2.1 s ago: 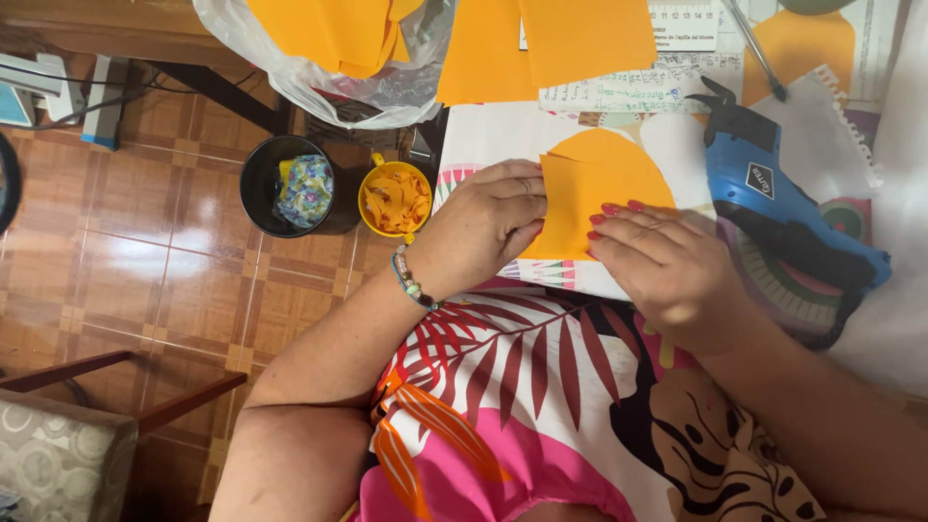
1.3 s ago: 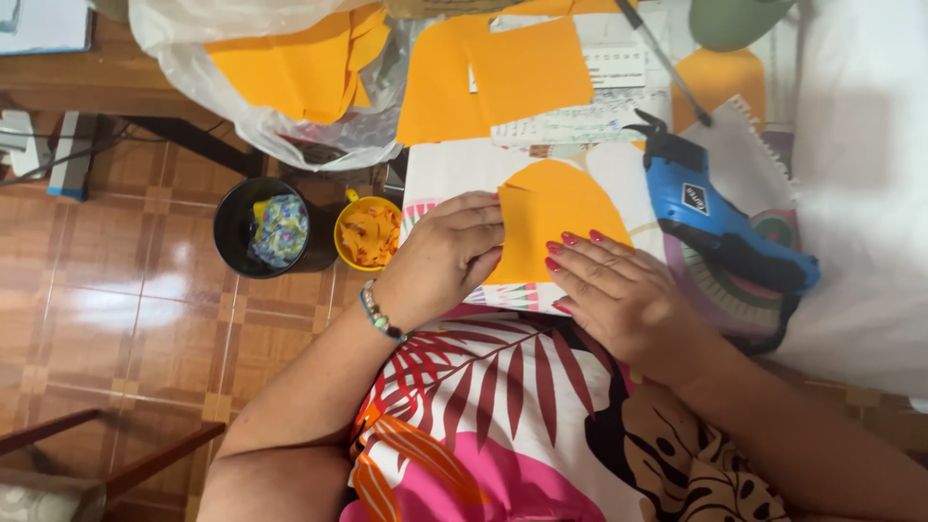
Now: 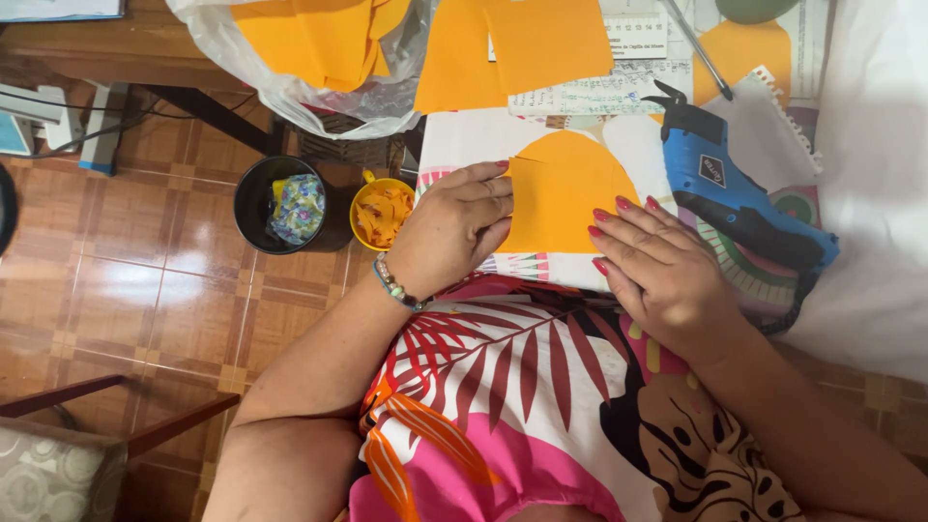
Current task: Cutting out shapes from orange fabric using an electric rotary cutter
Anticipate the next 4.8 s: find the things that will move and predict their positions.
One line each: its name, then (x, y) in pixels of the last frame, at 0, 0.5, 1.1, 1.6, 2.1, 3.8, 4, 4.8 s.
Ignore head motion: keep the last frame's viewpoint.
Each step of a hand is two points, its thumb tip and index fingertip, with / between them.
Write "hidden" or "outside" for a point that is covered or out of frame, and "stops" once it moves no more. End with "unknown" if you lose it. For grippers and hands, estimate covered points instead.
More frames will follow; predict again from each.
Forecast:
blue and black electric cutter: (735, 194) (735, 194) (735, 194) (735, 194) (735, 194) (733, 194) (716, 183) (758, 278)
left hand: (522, 220)/(528, 205) (505, 222)/(512, 201) (502, 220)/(509, 204) (505, 217)/(513, 207) (510, 191)/(511, 179) (570, 244)/(579, 213) (574, 261)/(565, 208) (540, 268)/(576, 221)
right hand: (595, 260)/(589, 239) (607, 262)/(591, 237) (607, 261)/(593, 238) (604, 259)/(595, 237) (604, 257)/(595, 235) (754, 261)/(764, 203) (713, 239)/(748, 167) (773, 324)/(756, 291)

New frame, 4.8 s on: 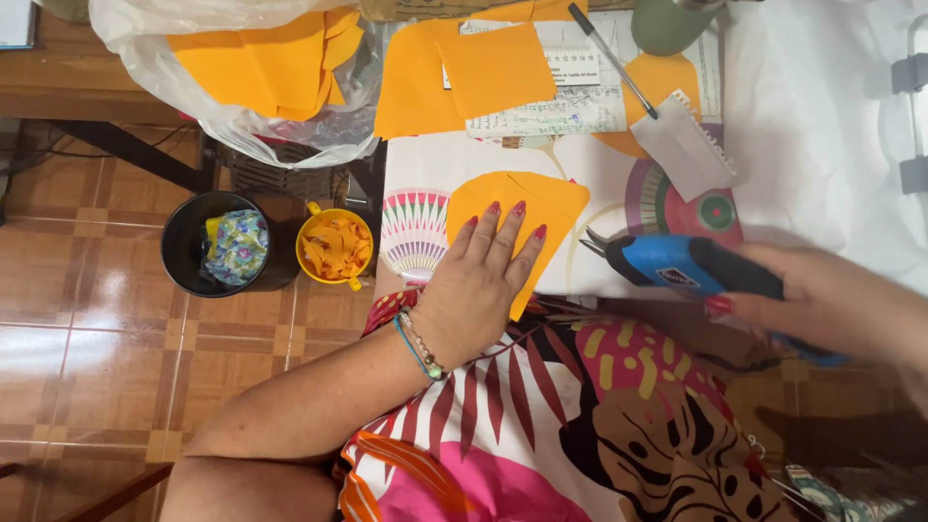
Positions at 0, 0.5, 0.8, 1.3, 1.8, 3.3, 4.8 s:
blue and black electric cutter: (702, 271) (689, 257) (677, 255) (668, 252) (667, 250) (644, 239) (618, 225)
left hand: (512, 280)/(541, 233) (548, 319)/(544, 236) (544, 326)/(545, 237) (541, 334)/(544, 236) (531, 335)/(549, 243) (536, 339)/(553, 247) (532, 316)/(556, 248)
right hand: (722, 309)/(703, 283) (709, 290)/(683, 258) (689, 292)/(681, 260) (684, 291)/(678, 264) (681, 289)/(675, 263) (655, 281)/(652, 250) (632, 267)/(643, 250)

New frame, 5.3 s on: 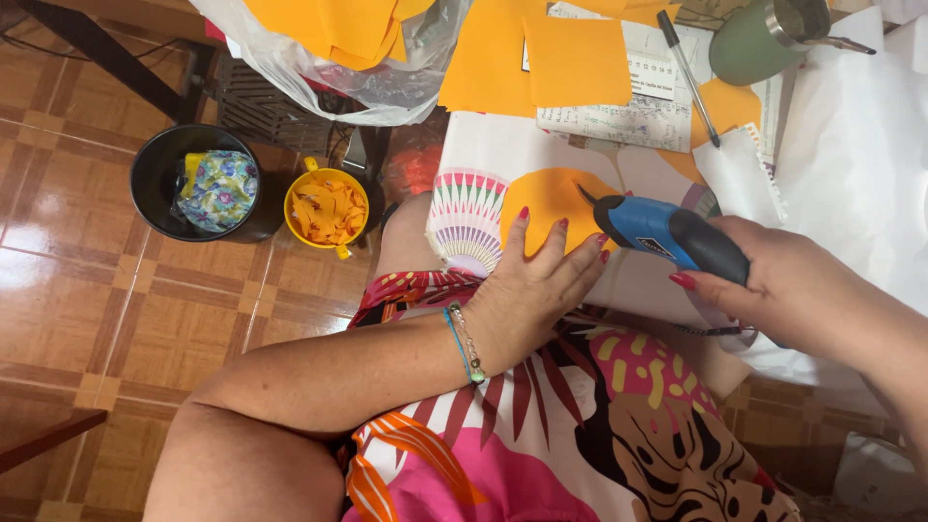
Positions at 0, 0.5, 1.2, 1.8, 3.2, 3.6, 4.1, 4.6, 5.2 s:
orange fabric piece with rounded edge: (558, 213) (554, 213) (566, 211) (562, 217) (541, 207) stops
blue and black electric cutter: (676, 241) (663, 225) (653, 149) (768, 227) (705, 217) (697, 216) (692, 215) (687, 214) (672, 206)
left hand: (569, 311)/(607, 259) (570, 304)/(607, 259) (568, 291)/(607, 252) (560, 299)/(604, 259) (541, 337)/(575, 255) stops
right hand: (687, 283)/(690, 262) (672, 266)/(672, 240) (621, 199)/(633, 146) (751, 266)/(758, 218) (740, 255)/(719, 231) (716, 257)/(704, 222) (718, 257)/(702, 220) (712, 253)/(706, 229) (696, 246)/(692, 215)

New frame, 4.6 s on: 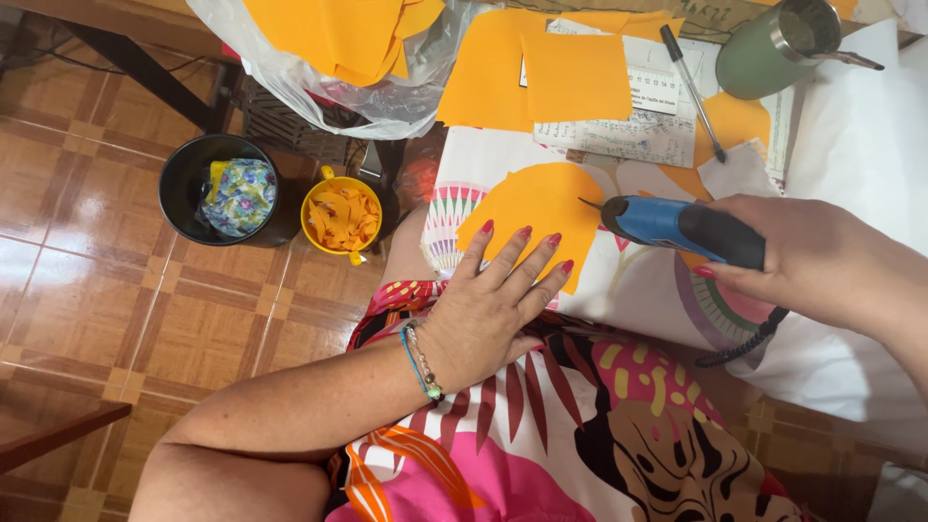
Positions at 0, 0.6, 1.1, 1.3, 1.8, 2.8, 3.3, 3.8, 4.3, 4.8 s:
orange fabric piece with rounded edge: (536, 218) (536, 218) (535, 218) (534, 219) (532, 226) (558, 246) (550, 235) stops
blue and black electric cutter: (687, 229) (671, 221) (651, 212) (640, 208) (611, 190) (751, 221) (731, 270) (713, 254) (703, 235) (704, 232)
left hand: (536, 350)/(569, 268) (536, 350)/(570, 267) (535, 349)/(568, 268) (536, 349)/(568, 268) (537, 349)/(568, 269) (508, 320)/(539, 295) (552, 345)/(576, 267) (536, 314)/(563, 277) (538, 307)/(562, 273) (539, 305)/(562, 274)
right hand: (711, 269)/(707, 245) (694, 262)/(692, 230) (676, 257)/(656, 208) (659, 253)/(656, 216) (632, 233)/(624, 189) (737, 262)/(731, 213) (755, 319)/(748, 287) (749, 301)/(729, 275) (728, 277)/(710, 243) (737, 268)/(709, 226)

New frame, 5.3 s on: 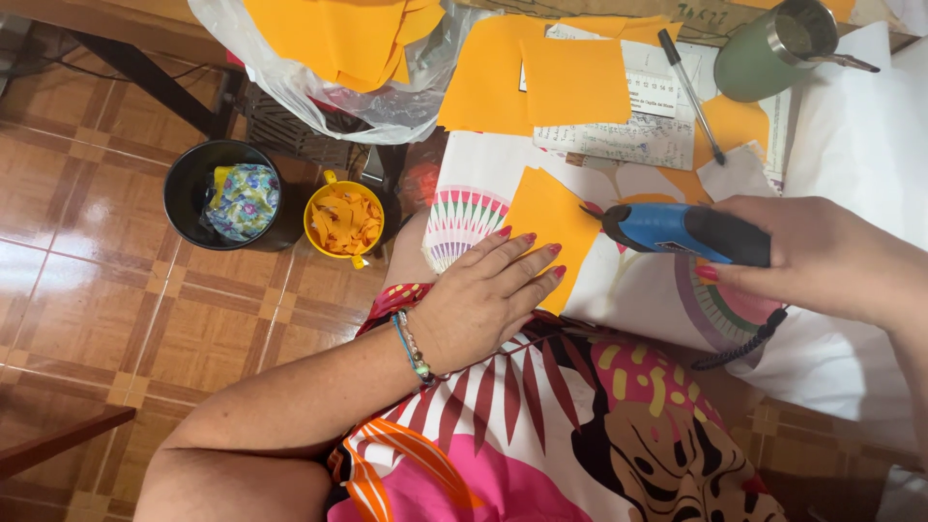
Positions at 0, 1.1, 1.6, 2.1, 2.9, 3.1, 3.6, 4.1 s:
blue and black electric cutter: (692, 232) (690, 236) (686, 234) (685, 233) (663, 227) (664, 226) (657, 225) (645, 221)
right hand: (712, 270)/(699, 241) (711, 276)/(702, 247) (715, 278)/(702, 243) (709, 276)/(699, 242) (686, 269)/(686, 248) (697, 269)/(694, 248) (688, 269)/(681, 247) (673, 267)/(660, 234)

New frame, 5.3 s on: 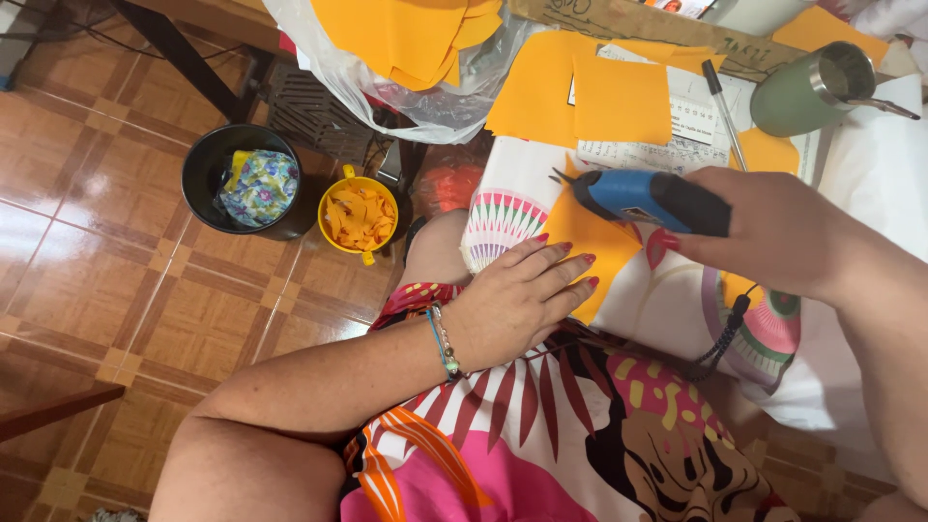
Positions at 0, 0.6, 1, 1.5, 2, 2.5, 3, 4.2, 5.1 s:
orange fabric piece with rounded edge: (586, 248) (586, 254) (584, 262) (591, 267) stops
blue and black electric cutter: (657, 200) (704, 217) (733, 259) (736, 286) (731, 315) (707, 303) (687, 312) (681, 302) (676, 293)
left hand: (565, 317)/(592, 286) (568, 315)/(593, 285) (556, 306)/(587, 288) (551, 301)/(569, 287) (550, 302)/(562, 290) (575, 333)/(585, 283) (573, 300)/(587, 276) (571, 301)/(582, 278) (567, 300)/(579, 279)
right hand: (678, 244)/(677, 215) (728, 266)/(718, 235) (769, 294)/(743, 270) (757, 320)/(730, 297) (739, 344)/(715, 330) (715, 346)/(714, 312) (694, 359)/(700, 297) (690, 352)/(700, 289) (681, 343)/(688, 271)

